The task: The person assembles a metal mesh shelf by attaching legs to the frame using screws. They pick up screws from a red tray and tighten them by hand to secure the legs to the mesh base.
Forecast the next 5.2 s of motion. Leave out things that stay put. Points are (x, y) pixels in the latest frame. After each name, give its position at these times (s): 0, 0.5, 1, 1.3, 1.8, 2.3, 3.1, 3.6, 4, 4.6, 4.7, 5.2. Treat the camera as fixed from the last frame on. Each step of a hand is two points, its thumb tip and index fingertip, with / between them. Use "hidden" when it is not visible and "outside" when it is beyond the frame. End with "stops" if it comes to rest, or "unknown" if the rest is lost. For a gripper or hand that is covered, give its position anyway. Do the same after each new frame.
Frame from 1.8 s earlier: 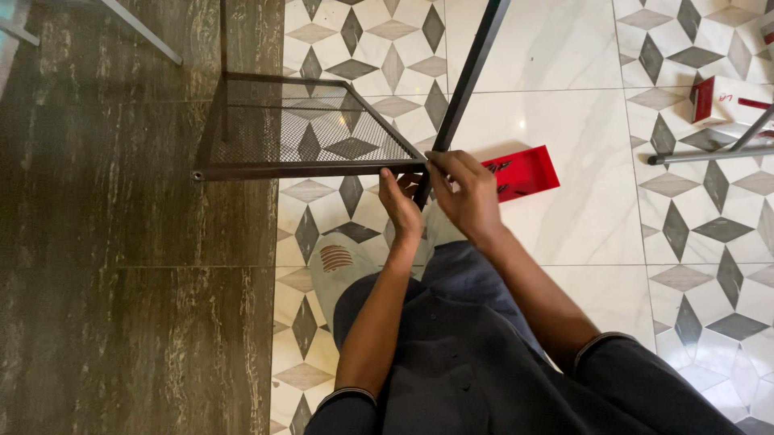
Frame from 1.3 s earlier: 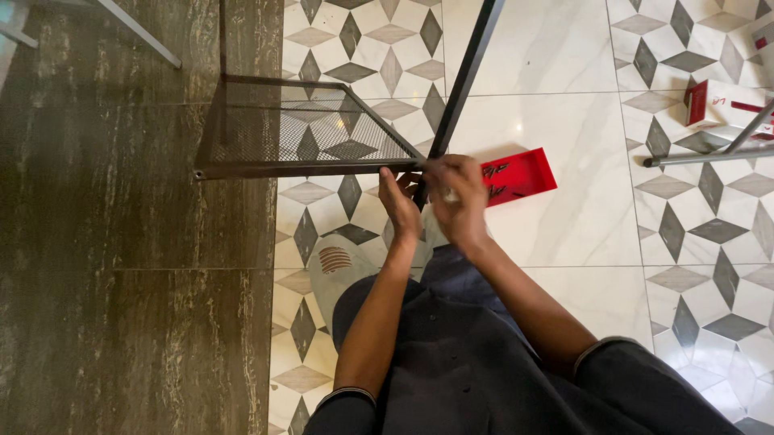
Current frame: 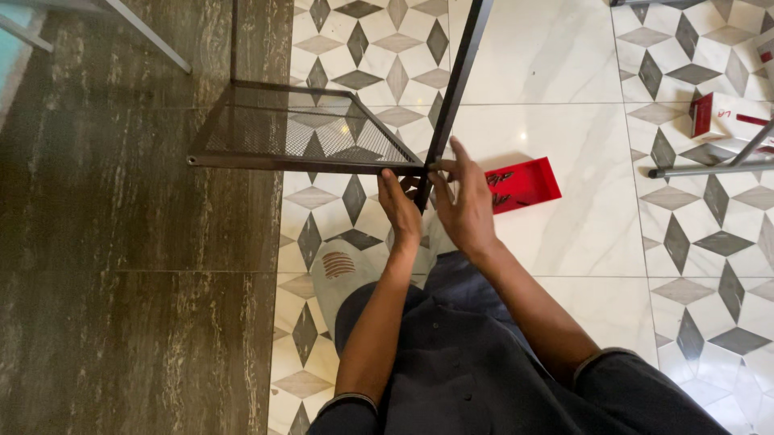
small silver Allen key: (440, 174) (444, 190) (444, 186) (446, 181) (442, 186) (438, 190) hidden hidden (442, 181) (433, 195) stops
right hand: (433, 177)/(448, 142) (420, 214)/(426, 201) (470, 194)/(454, 173) (464, 163)/(468, 141) (435, 187)/(435, 168) (425, 204)/(440, 180) (426, 182)/(417, 161) (437, 167)/(449, 157) (451, 174)/(460, 161) (427, 203)/(434, 205) (425, 203)/(430, 207) (420, 196)/(419, 211)

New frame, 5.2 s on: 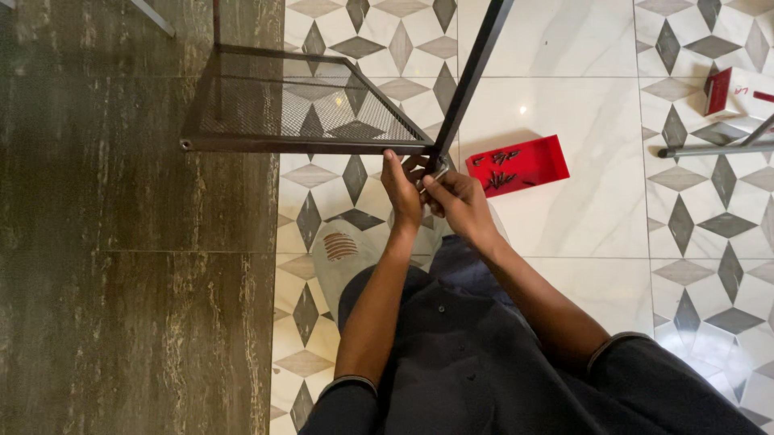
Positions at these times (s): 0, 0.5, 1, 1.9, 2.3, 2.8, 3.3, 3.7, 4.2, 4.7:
small silver Allen key: (435, 176) (425, 169) (453, 170) (442, 180) (443, 172) (443, 170) (457, 175) (451, 183) (445, 187) (454, 175)
left hand: (386, 155)/(409, 150) (390, 160)/(413, 148) (391, 159)/(412, 152) (390, 159)/(416, 157) (396, 170)/(420, 164) stops
right hand: (427, 178)/(425, 194) (431, 170)/(437, 190) (475, 151)/(474, 149) (431, 207)/(447, 193) (452, 142)/(460, 135) (456, 155)/(470, 129) (477, 157)/(477, 159) (446, 198)/(452, 199) (445, 212)/(457, 188) (462, 157)/(475, 138)

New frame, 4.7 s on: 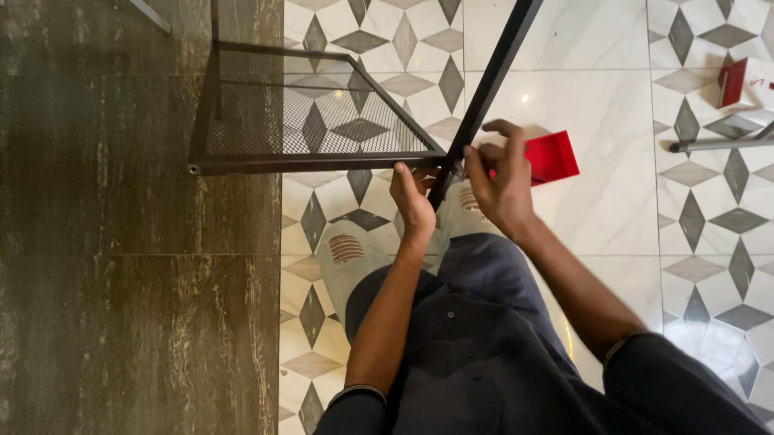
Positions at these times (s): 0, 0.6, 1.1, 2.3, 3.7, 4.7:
small silver Allen key: (458, 172) (458, 180) (444, 195) (465, 178) hidden (473, 167)
left hand: (399, 166)/(422, 159) (396, 165)/(423, 160) (401, 166)/(424, 160) (399, 162)/(423, 157) (400, 151)/(424, 147) (396, 149)/(422, 140)
right hand: (466, 153)/(480, 132) (450, 198)/(457, 201) (444, 195)/(461, 182) (470, 187)/(472, 183) (481, 194)/(470, 191) (481, 173)/(469, 172)

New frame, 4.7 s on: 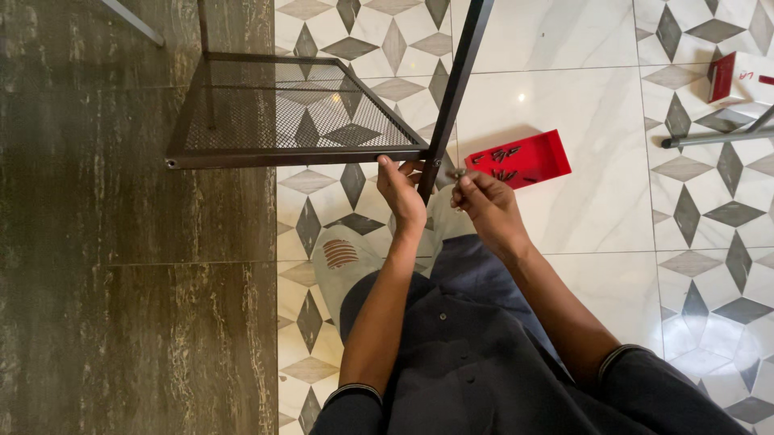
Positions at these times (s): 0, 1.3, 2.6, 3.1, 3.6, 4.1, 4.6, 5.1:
small silver Allen key: (457, 174) (444, 168) (436, 174) (445, 172) (453, 169) (439, 172) (434, 176) hidden
right hand: (466, 179)/(453, 179) (450, 176)/(451, 175) (444, 195)/(431, 175) (453, 149)/(473, 133) (462, 171)/(467, 162) (435, 188)/(441, 204) (431, 200)/(439, 206) (437, 201)/(427, 182)

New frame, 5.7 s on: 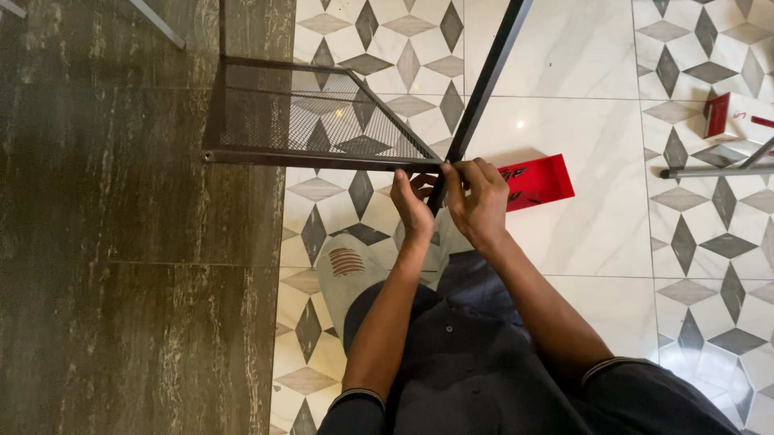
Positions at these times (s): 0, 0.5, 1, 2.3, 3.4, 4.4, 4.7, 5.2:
left hand: (396, 171)/(419, 163) (398, 169)/(420, 163) (405, 168)/(418, 166) (393, 176)/(397, 176) (403, 178)/(405, 179) (448, 201)/(440, 178) (460, 211)/(456, 187) (461, 205)/(455, 179)
right hand: (448, 165)/(451, 170) (441, 166)/(450, 170) (444, 176)/(450, 177) (456, 122)/(441, 134) (459, 135)/(450, 145) (491, 185)/(489, 184) (499, 199)/(500, 192) (502, 182)/(503, 173)

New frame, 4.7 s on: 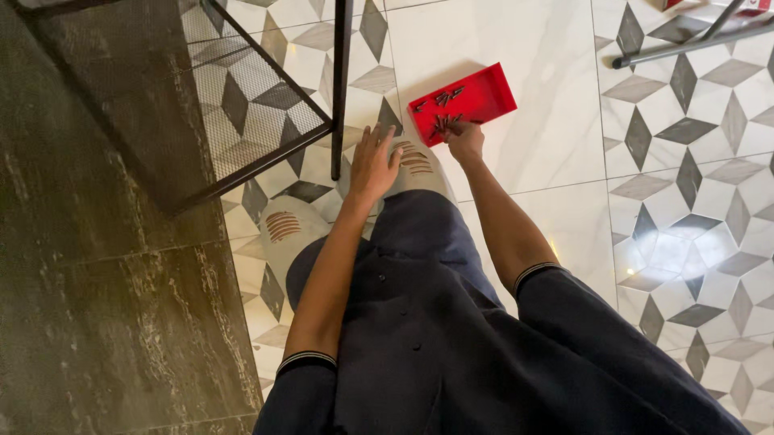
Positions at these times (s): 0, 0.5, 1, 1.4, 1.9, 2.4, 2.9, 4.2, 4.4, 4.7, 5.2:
left hand: (399, 150)/(391, 125) (396, 144)/(386, 117) (378, 136)/(354, 104) (336, 110)/(307, 80) (289, 147)/(248, 124) (245, 197)/(182, 173) (189, 217)/(73, 193) outside outside outside outside
right hand: (447, 132)/(448, 124) (443, 112)/(443, 103) (425, 102)/(425, 80) (343, 80)/(336, 51) (301, 123)/(286, 89) (269, 140)/(247, 80) (223, 144)/(161, 54) outside outside outside outside

